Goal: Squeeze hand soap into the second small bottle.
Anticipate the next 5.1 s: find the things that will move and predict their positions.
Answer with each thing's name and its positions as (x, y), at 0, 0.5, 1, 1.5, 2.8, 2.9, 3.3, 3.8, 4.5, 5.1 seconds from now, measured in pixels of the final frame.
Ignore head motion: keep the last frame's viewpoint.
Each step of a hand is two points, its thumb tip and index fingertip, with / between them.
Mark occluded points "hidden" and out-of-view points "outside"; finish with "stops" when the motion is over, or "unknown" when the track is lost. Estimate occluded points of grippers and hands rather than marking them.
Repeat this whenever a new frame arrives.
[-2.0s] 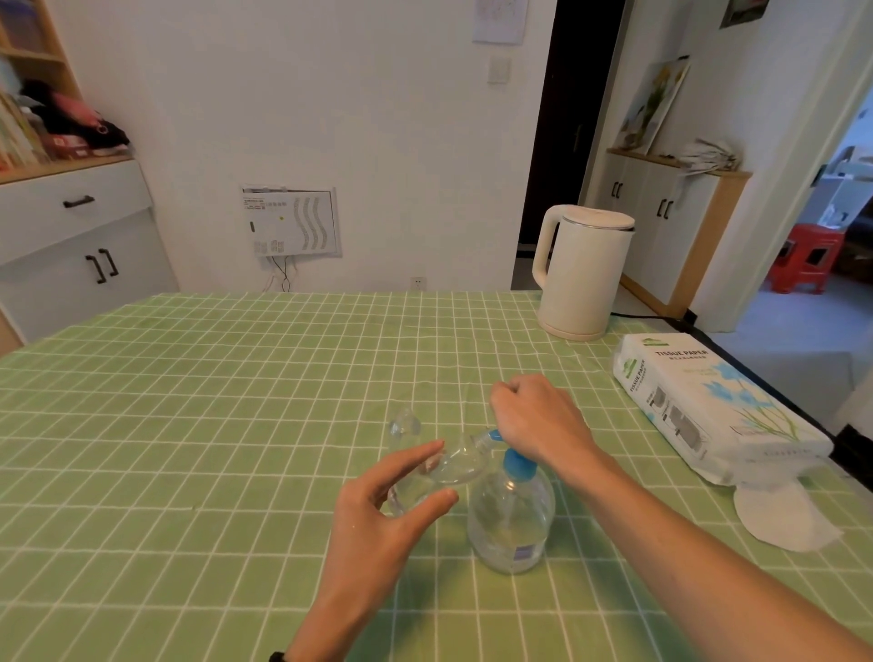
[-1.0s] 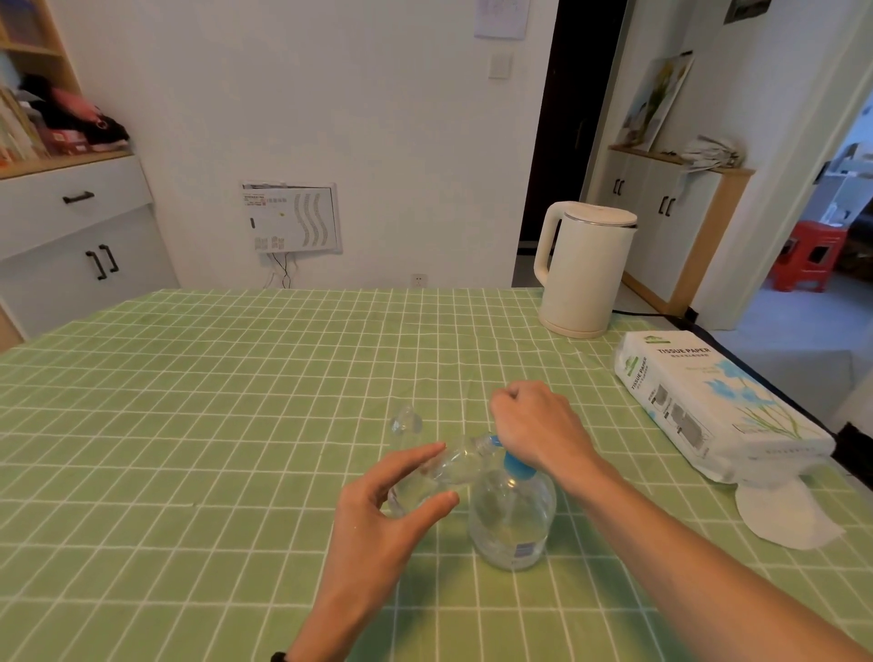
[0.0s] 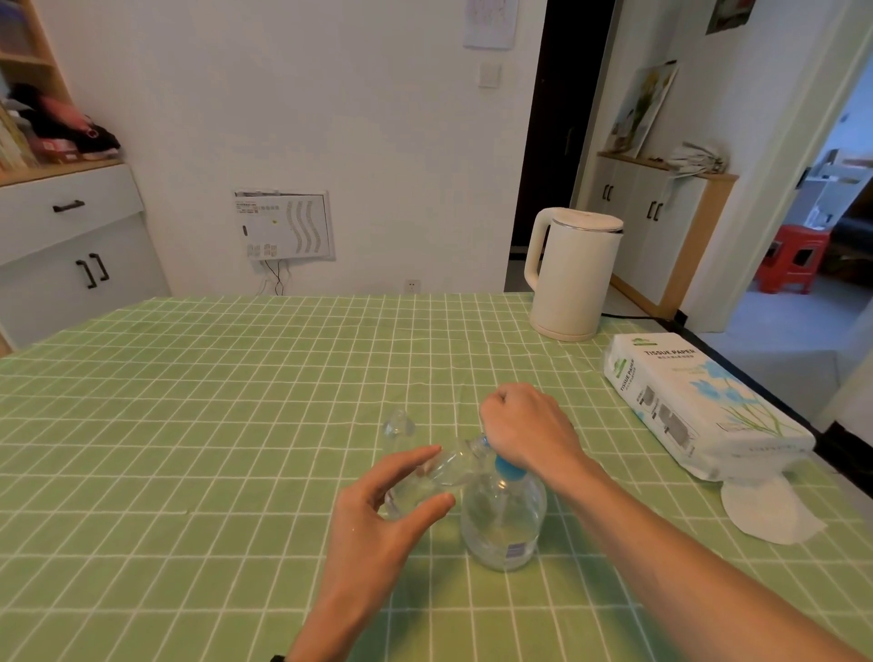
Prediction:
right hand: (499, 401)/(502, 423) (499, 400)/(502, 414) (497, 396)/(503, 413) (494, 410)/(497, 428) (495, 393)/(503, 411) (495, 395)/(502, 414) (495, 404)/(501, 425) (496, 401)/(502, 420) (495, 391)/(501, 411) (496, 383)/(495, 391)

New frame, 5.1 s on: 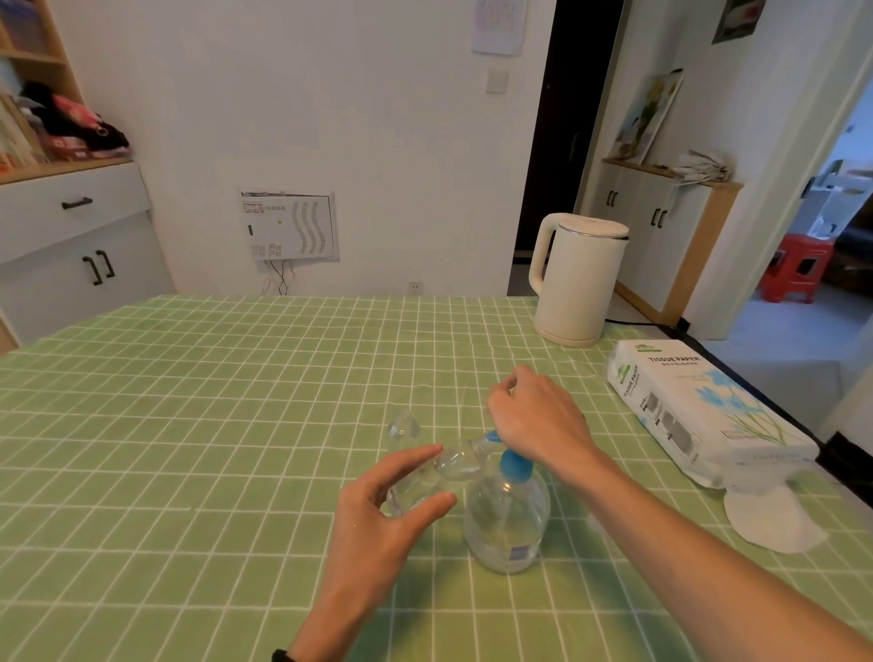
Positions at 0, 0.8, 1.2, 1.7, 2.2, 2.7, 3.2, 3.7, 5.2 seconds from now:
right hand: (502, 386)/(500, 394) (502, 394)/(502, 413) (502, 406)/(503, 424) (502, 393)/(505, 414) (504, 408)/(505, 425) (501, 397)/(504, 415) (502, 401)/(507, 420) (506, 407)/(506, 422) (504, 393)/(508, 414)

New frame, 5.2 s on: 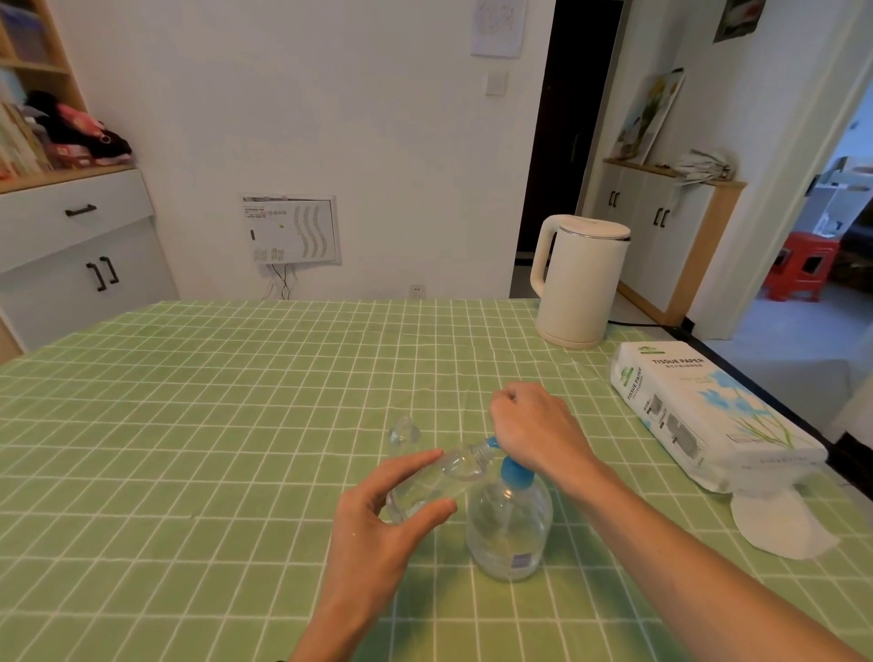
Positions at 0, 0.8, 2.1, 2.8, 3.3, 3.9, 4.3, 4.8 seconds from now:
right hand: (505, 398)/(509, 420) (502, 398)/(504, 421) (504, 408)/(501, 433) (501, 410)/(503, 433) (502, 402)/(508, 422) (503, 403)/(511, 421) (501, 415)/(507, 432) (519, 378)/(477, 401)

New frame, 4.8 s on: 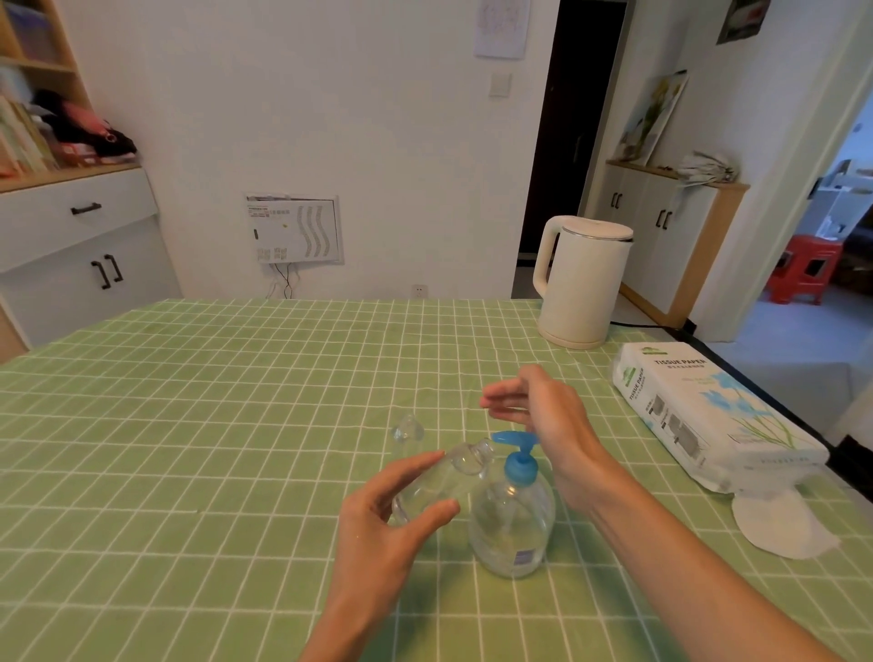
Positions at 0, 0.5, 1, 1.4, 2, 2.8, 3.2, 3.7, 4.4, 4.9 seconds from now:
right hand: (523, 377)/(481, 399) (527, 419)/(498, 484) (526, 431)/(490, 479) (528, 428)/(493, 481) (528, 428)/(493, 482) (531, 421)/(485, 476) (528, 435)/(487, 476) (531, 434)/(484, 471) (527, 436)/(483, 470) (533, 429)/(483, 469)

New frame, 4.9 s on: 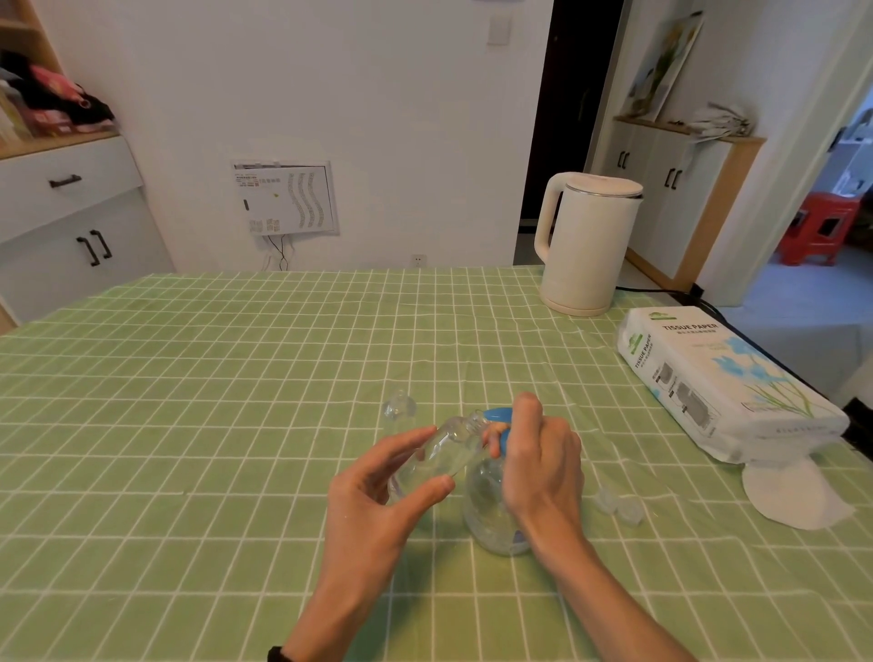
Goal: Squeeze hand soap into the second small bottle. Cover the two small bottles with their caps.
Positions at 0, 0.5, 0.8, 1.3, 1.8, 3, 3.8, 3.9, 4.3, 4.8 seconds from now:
small clear plastic bottle: (436, 457) (438, 457) (440, 458) (437, 462) (437, 462) (439, 461) (420, 470) (416, 475) (393, 511) (392, 559)
hand soap bottle with blue pump: (498, 491) (499, 493) (498, 492) (497, 493) (498, 491) (499, 492) (490, 444) stops
left hand: (458, 489)/(438, 429) (467, 487)/(439, 429) (462, 489)/(440, 428) (461, 487)/(440, 436) (453, 491)/(437, 432) (457, 487)/(440, 431) (430, 498)/(407, 437) (427, 506)/(404, 445) (401, 553)/(383, 481) (403, 598)/(393, 527)
right hand: (532, 404)/(478, 446) (532, 396)/(477, 449) (524, 411)/(492, 464) (523, 409)/(482, 459) (526, 401)/(471, 446) (530, 406)/(478, 449) (515, 352)/(472, 411) (511, 350)/(471, 412) (538, 385)/(542, 373) (601, 536)/(626, 481)

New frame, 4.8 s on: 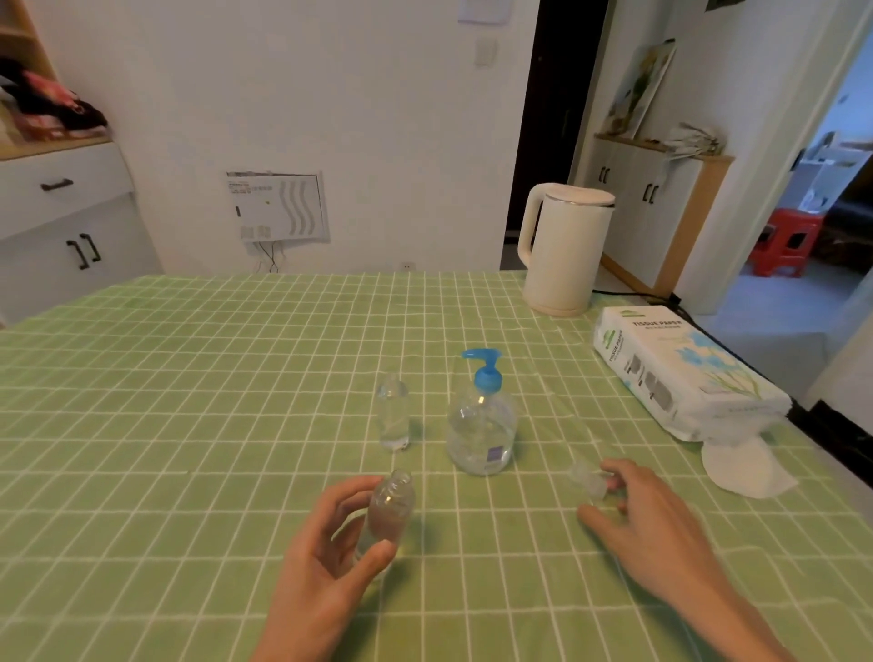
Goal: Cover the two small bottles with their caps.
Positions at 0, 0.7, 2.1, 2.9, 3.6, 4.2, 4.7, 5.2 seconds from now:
small clear plastic bottle: (386, 519) (391, 525) (398, 548) (399, 547) (398, 548) (353, 489) (299, 459) (298, 459)
small translucent bottle cap: (597, 485) (500, 455) (440, 508) (444, 511) (446, 512) (361, 446) (289, 425) (288, 423)
left hand: (396, 553)/(387, 489) (399, 552)/(389, 486) (417, 570)/(414, 500) (416, 571)/(413, 502) (419, 574)/(414, 504) (362, 516)/(352, 447) (312, 484)/(285, 429) (412, 449)/(367, 405)
right hand: (575, 506)/(597, 457) (508, 460)/(496, 436) (444, 513)/(445, 501) (445, 525)/(434, 489) (444, 527)/(443, 514) (465, 485)/(452, 450) (573, 478)/(570, 444) (570, 471)/(566, 461)

